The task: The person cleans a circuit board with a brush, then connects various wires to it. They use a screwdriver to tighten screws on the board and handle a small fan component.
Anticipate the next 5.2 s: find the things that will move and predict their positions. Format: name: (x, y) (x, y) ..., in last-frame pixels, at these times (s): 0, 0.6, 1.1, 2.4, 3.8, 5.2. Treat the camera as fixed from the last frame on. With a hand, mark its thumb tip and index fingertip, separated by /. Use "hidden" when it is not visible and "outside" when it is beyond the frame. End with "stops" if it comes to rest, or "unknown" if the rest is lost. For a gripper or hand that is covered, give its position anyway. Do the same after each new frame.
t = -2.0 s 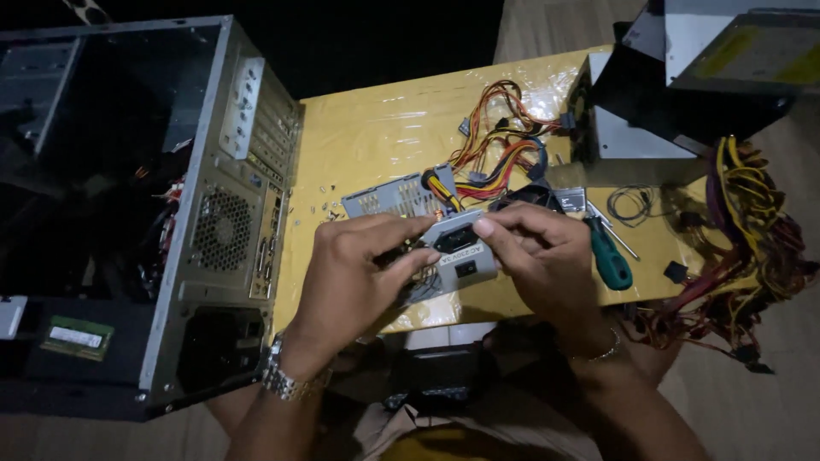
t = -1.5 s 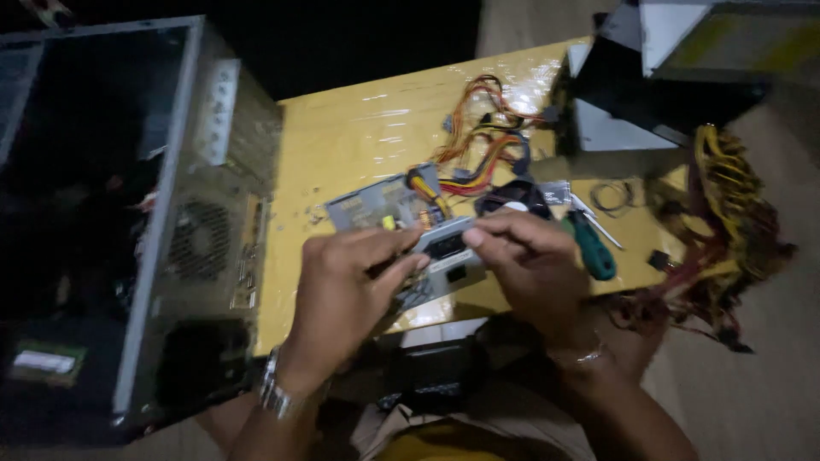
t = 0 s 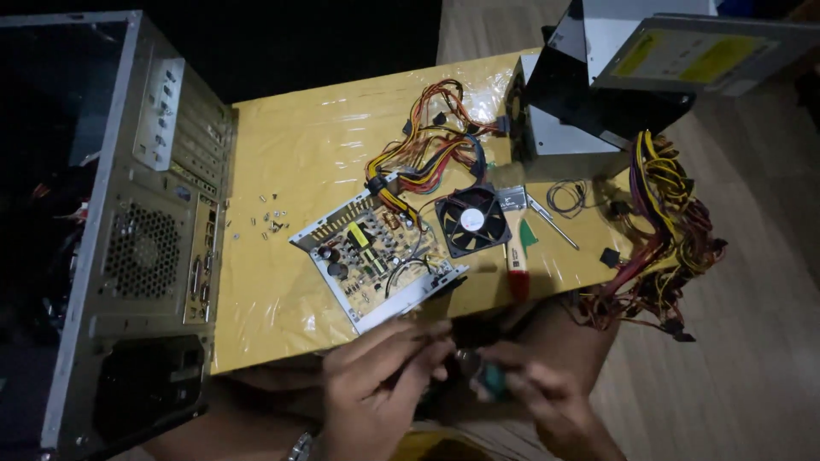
green-handled screwdriver: (486, 376) (462, 382) (559, 343) (471, 233) (563, 240) (646, 240)
short metal screwdriver bit: hidden (423, 370) (467, 334) (428, 223) (529, 217) (529, 217)
left hand: (446, 346)/(443, 327) (429, 355)/(432, 370) (484, 332)/(487, 315) (431, 269)/(420, 235) (395, 316)/(417, 291) (422, 333)/(416, 307)
right hand: (518, 373)/(494, 382) (458, 393)/(438, 375) (507, 333)/(508, 330) (454, 219)/(442, 210) (552, 236)/(551, 234) (618, 237)/(612, 231)

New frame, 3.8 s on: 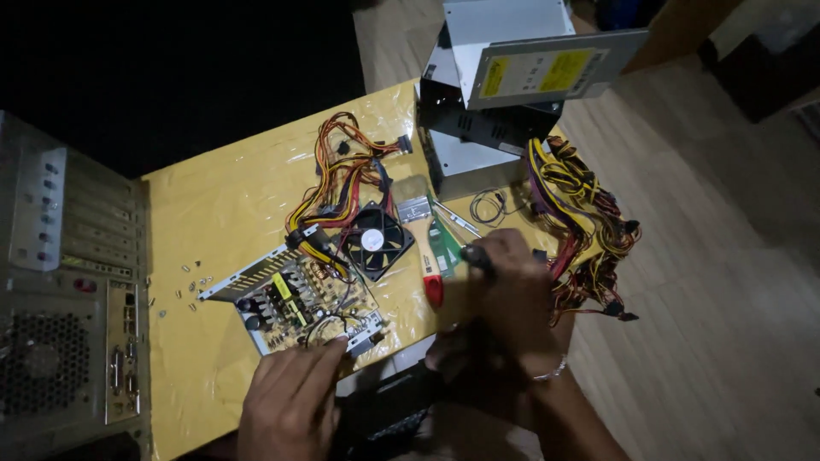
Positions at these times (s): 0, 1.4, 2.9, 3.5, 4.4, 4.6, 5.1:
green-handled screwdriver: (479, 259) (547, 246) (346, 323) (347, 320) (323, 340) (352, 333) (415, 353)
long metal screwdriver shaft: hidden hidden (333, 439) (313, 443) (229, 361) (267, 351) (379, 329)
left hand: (328, 370)/(343, 341) (348, 387)/(332, 364) (331, 398)/(333, 359) (320, 412)/(312, 382) (247, 361)/(250, 353) (244, 383)/(254, 363) (183, 362)/(171, 346)
right hand: (472, 255)/(471, 252) (524, 248)/(518, 244) (344, 336)/(328, 309) (345, 333)/(328, 307) (311, 350)/(298, 322) (346, 361)/(321, 278) (399, 367)/(395, 325)

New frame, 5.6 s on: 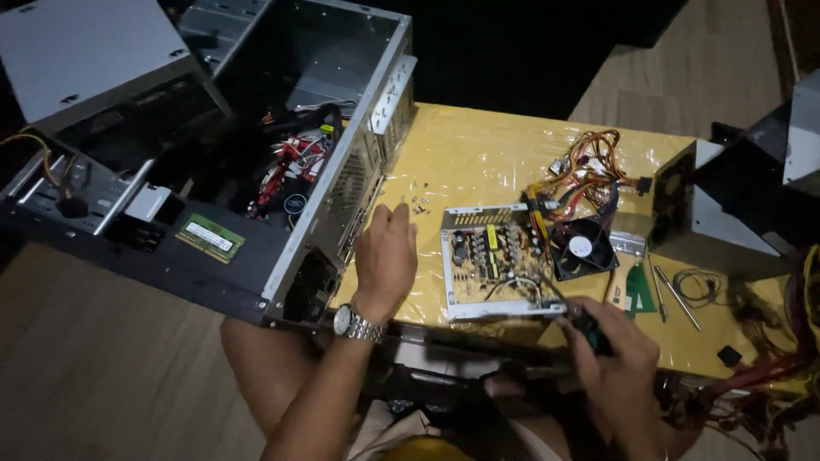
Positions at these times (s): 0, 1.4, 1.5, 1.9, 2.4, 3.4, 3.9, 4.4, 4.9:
green-handled screwdriver: (586, 325) (620, 388) (619, 388) (617, 396) (649, 410) (588, 364) (597, 369) (581, 375) (584, 381)
long metal screwdriver shaft: (555, 291) (551, 343) (552, 346) (566, 354) (585, 343) (528, 317) (531, 320) (515, 328) (532, 343)
left hand: (415, 227)/(408, 210) (511, 319)/(515, 314) (513, 327)/(519, 321) (541, 342)/(556, 322) (568, 297)/(580, 271) (414, 191)/(417, 206) (408, 185)/(419, 197) (422, 203)/(414, 221) (429, 224)/(430, 208)
right hand: (563, 324)/(571, 302) (599, 400)/(608, 374) (602, 403)/(613, 374) (610, 401)/(603, 373) (637, 403)/(629, 381) (571, 360)/(572, 335) (579, 365)/(581, 341) (565, 373)/(566, 348) (559, 376)/(568, 346)

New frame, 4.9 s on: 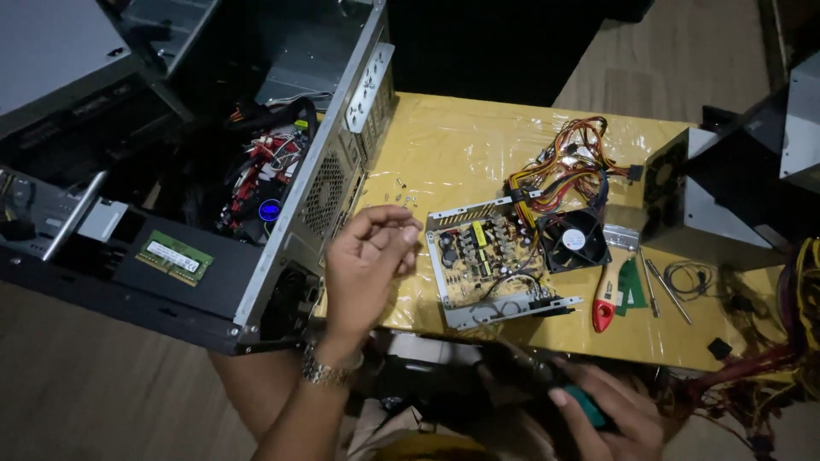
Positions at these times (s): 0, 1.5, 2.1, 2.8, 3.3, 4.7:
open power supply chassis with circuit board: (492, 262) (492, 262) (492, 262) (490, 243) (488, 251) (492, 260)
green-handled screwdriver: (577, 397) (609, 375) (647, 411) (667, 455) (665, 426) (632, 440)
long metal screwdriver shaft: (523, 357) (532, 315) (582, 334) (601, 344) (605, 322) (574, 348)
left hand: (412, 236)/(412, 219) (486, 280)/(499, 277) (551, 330)/(565, 270) (567, 288)/(567, 286) (560, 276)/(563, 272) (570, 312)/(576, 309)
right hand: (550, 392)/(559, 360) (600, 381)/(602, 354) (638, 402)/(628, 379) (643, 440)/(658, 410) (647, 417)/(661, 389) (604, 434)/(621, 416)

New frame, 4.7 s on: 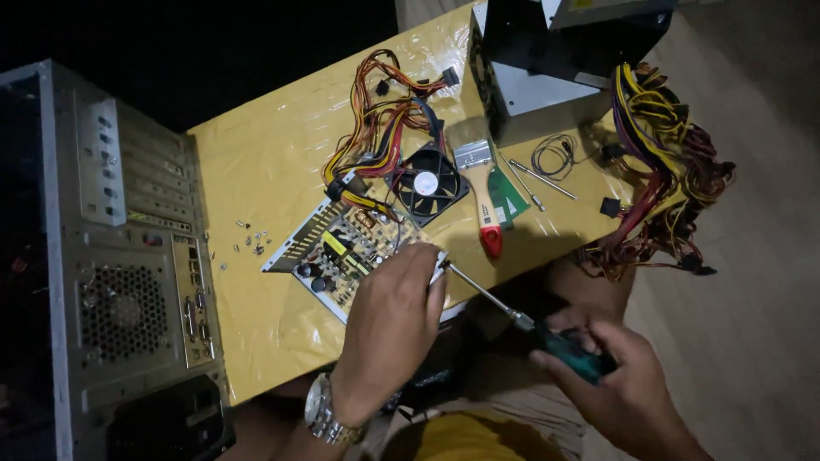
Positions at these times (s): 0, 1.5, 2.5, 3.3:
open power supply chassis with circuit board: (356, 259) (335, 265) (328, 269) (326, 275)
green-handled screwdriver: (564, 348) (476, 200) (465, 200) (480, 208)
long metal screwdriver shaft: (480, 291) (411, 201) (401, 206) (417, 210)
left hand: (438, 276)/(439, 271) (370, 205)/(369, 212) (366, 206)/(359, 216) (371, 216)/(371, 226)
right hand: (538, 358)/(548, 330) (495, 230)/(465, 172) (542, 204)/(434, 155) (536, 235)/(491, 182)

